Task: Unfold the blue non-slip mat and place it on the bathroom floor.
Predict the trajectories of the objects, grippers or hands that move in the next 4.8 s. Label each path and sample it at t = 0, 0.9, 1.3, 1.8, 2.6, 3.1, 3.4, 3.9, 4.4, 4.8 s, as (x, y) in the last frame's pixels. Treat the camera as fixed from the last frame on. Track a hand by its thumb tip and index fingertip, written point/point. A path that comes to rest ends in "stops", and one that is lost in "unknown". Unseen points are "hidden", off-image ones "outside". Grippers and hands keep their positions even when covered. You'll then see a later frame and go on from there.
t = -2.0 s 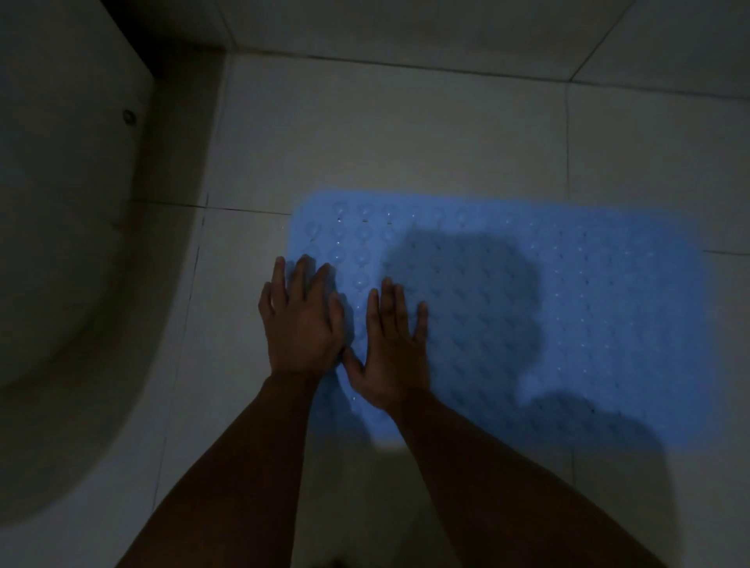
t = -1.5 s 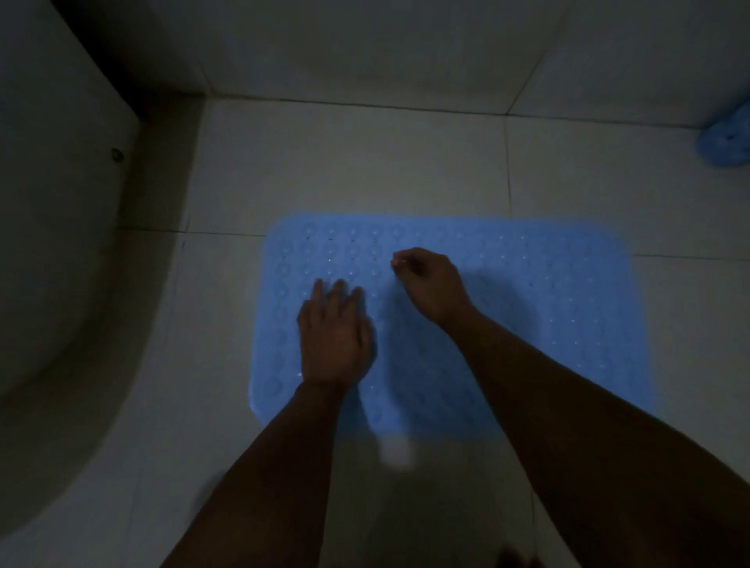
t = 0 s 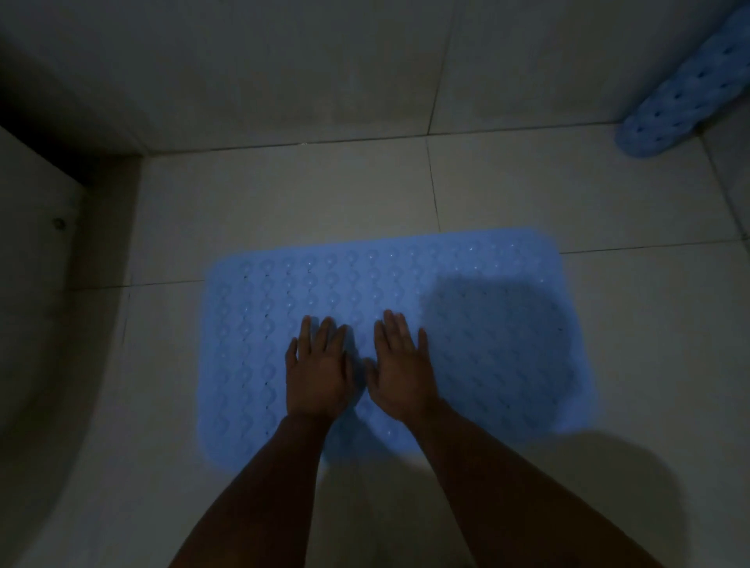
left hand: (348, 352)/(341, 333) (336, 355)/(321, 329) (384, 353)/(370, 322) (475, 361)/(446, 315) (473, 358)/(446, 317) (460, 336)/(450, 309) (451, 337)/(438, 311) (448, 333)/(435, 306) (481, 339)/(465, 315) (568, 367)/(543, 319)
right hand: (372, 362)/(384, 331) (362, 368)/(386, 324) (417, 297)/(418, 287) (488, 304)/(482, 297) (510, 332)/(506, 324) (465, 359)/(485, 321) (464, 355)/(486, 321) (464, 353)/(487, 318) (505, 318)/(505, 305) (586, 307)/(582, 301)

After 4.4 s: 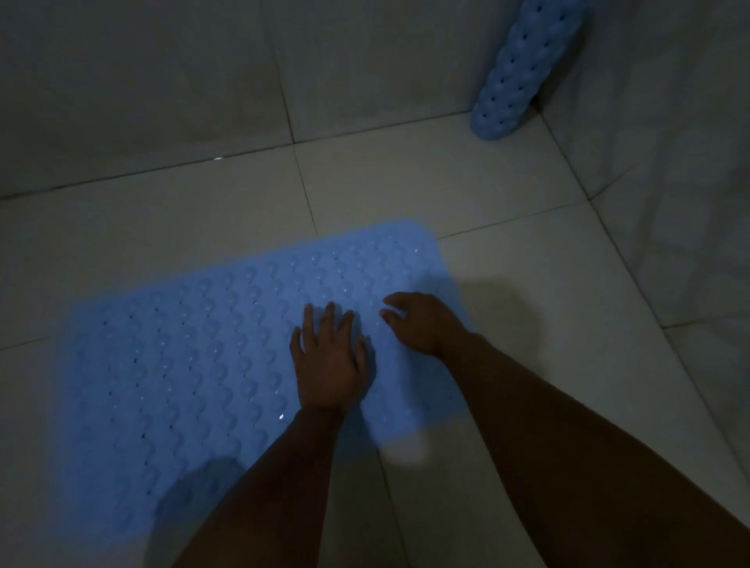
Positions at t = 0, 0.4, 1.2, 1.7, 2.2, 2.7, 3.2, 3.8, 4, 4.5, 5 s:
left hand: (358, 337)/(345, 316) (455, 346)/(427, 304) (436, 314)/(426, 294) (407, 351)/(403, 322) (398, 347)/(392, 321) (422, 385)/(410, 348) (441, 376)/(414, 333) (366, 396)/(362, 363) (304, 423)/(300, 395) (246, 435)/(236, 399) (241, 437)/(234, 399)
right hand: (382, 311)/(386, 298) (455, 286)/(452, 280) (456, 318)/(454, 313) (419, 353)/(439, 317) (417, 355)/(440, 317) (427, 308)/(433, 305) (436, 301)/(439, 301) (384, 335)/(388, 334) (314, 397)/(326, 362) (299, 409)/(316, 362) (289, 401)/(309, 362)

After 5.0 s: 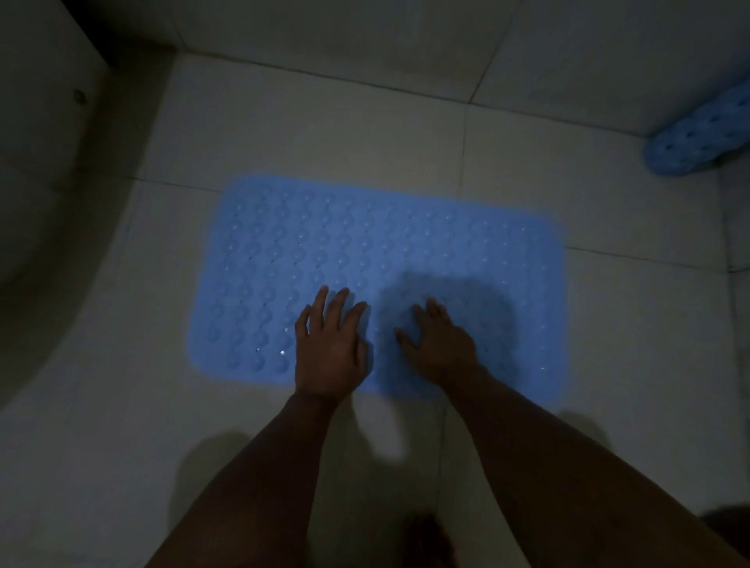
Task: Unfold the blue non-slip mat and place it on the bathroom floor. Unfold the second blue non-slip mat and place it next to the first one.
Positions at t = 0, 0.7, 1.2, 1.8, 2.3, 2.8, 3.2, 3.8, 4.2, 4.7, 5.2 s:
left hand: (360, 338)/(358, 306) (407, 341)/(392, 301) (380, 338)/(372, 319) (255, 352)/(244, 330) (233, 356)/(220, 331) (265, 312)/(251, 287) (294, 316)/(261, 280) (304, 316)/(263, 273) (255, 332)/(251, 296) unknown
right hand: (398, 328)/(419, 304) (422, 287)/(424, 268) (399, 286)/(403, 275) (271, 342)/(302, 297) (271, 343)/(301, 299) (288, 290)/(296, 279) (304, 290)/(311, 283) (315, 288)/(324, 286) (332, 304)/(355, 296) unknown

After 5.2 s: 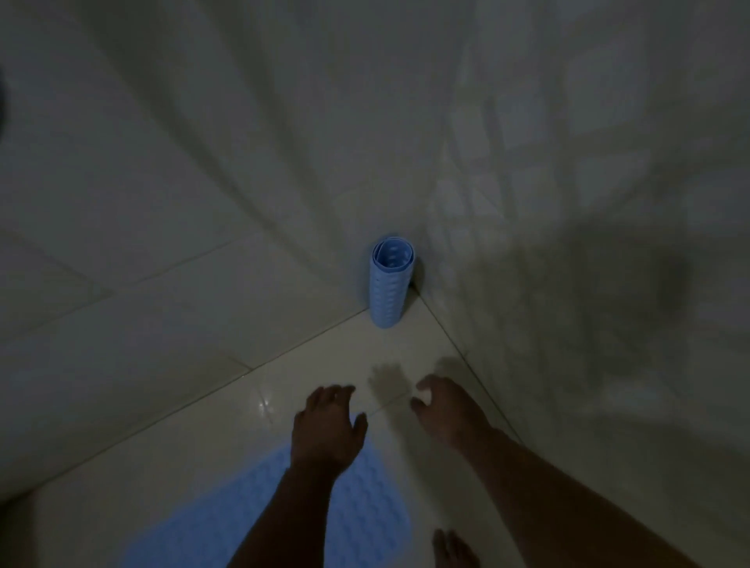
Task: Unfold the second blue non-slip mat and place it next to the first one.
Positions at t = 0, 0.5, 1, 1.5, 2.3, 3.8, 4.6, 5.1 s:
blue non-slip bath mat: (390, 281) (387, 283) (382, 388) outside outside outside outside outside
left hand: (363, 409)/(351, 381) (387, 308)/(379, 286) (379, 390)/(359, 337) unknown
right hand: (410, 401)/(418, 389) (405, 296)/(400, 269) (384, 375)/(382, 370) unknown

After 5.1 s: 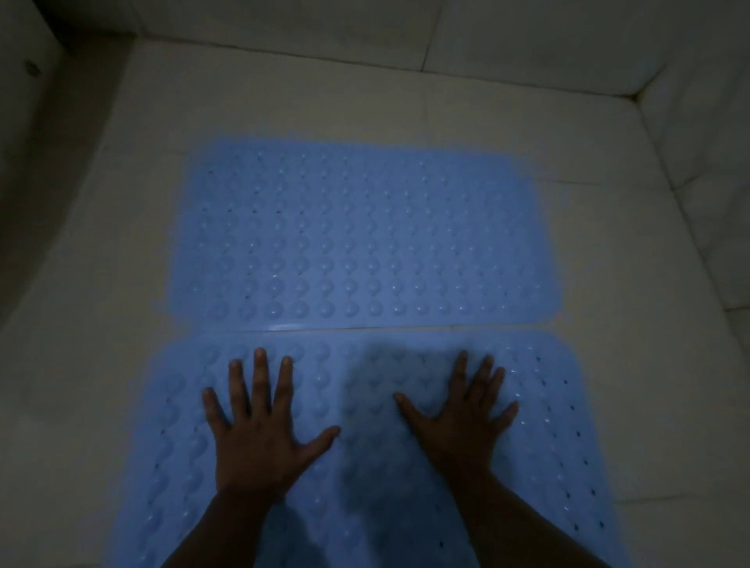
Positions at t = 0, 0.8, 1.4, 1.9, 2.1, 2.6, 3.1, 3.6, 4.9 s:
blue non-slip bath mat: (369, 463) (391, 464) (383, 462) stops
left hand: (335, 435)/(286, 366) (267, 387)/(229, 331) (254, 389)/(227, 336) (201, 384)/(198, 348) (208, 375)/(203, 345) (200, 370)/(194, 341) (335, 381)/(324, 344) (375, 387)/(346, 340) (340, 359)/(326, 325)
right hand: (403, 394)/(468, 354) (297, 381)/(326, 327) (269, 347)/(278, 318) (238, 396)/(266, 344) (237, 397)/(268, 346) (231, 373)/(259, 342) (358, 341)/(355, 337) (389, 331)/(388, 327) (359, 381)/(386, 334)

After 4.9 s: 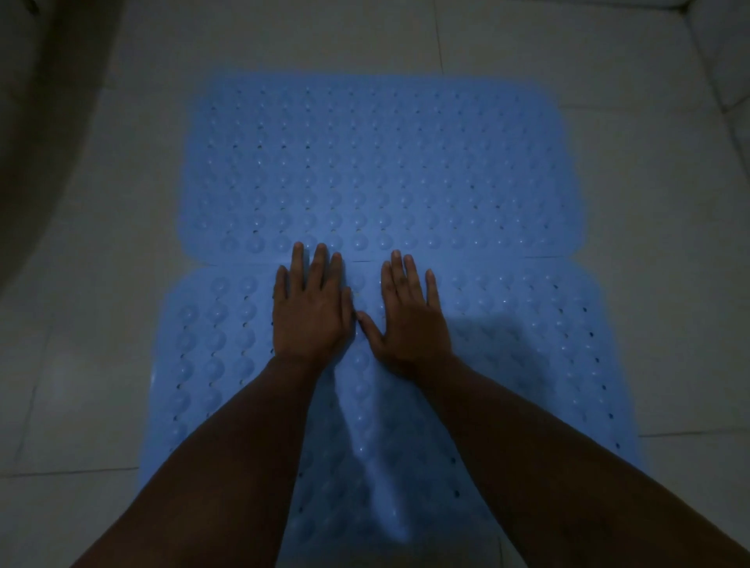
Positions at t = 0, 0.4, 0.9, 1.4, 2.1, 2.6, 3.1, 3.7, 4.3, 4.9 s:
left hand: (344, 291)/(330, 258) (340, 276)/(325, 247) (442, 297)/(425, 257) (489, 320)/(459, 278) (464, 317)/(454, 281) (448, 298)/(437, 263) (469, 285)/(451, 254) (570, 332)/(540, 282) (579, 289)/(549, 266) (525, 292)/(506, 272)
right hand: (364, 313)/(391, 268) (370, 302)/(391, 264) (496, 268)/(506, 253) (514, 254)/(509, 250) (473, 306)/(487, 272) (466, 309)/(490, 271) (484, 291)/(496, 253) (604, 263)/(586, 258) (585, 292)/(580, 272) (533, 320)/(556, 282)

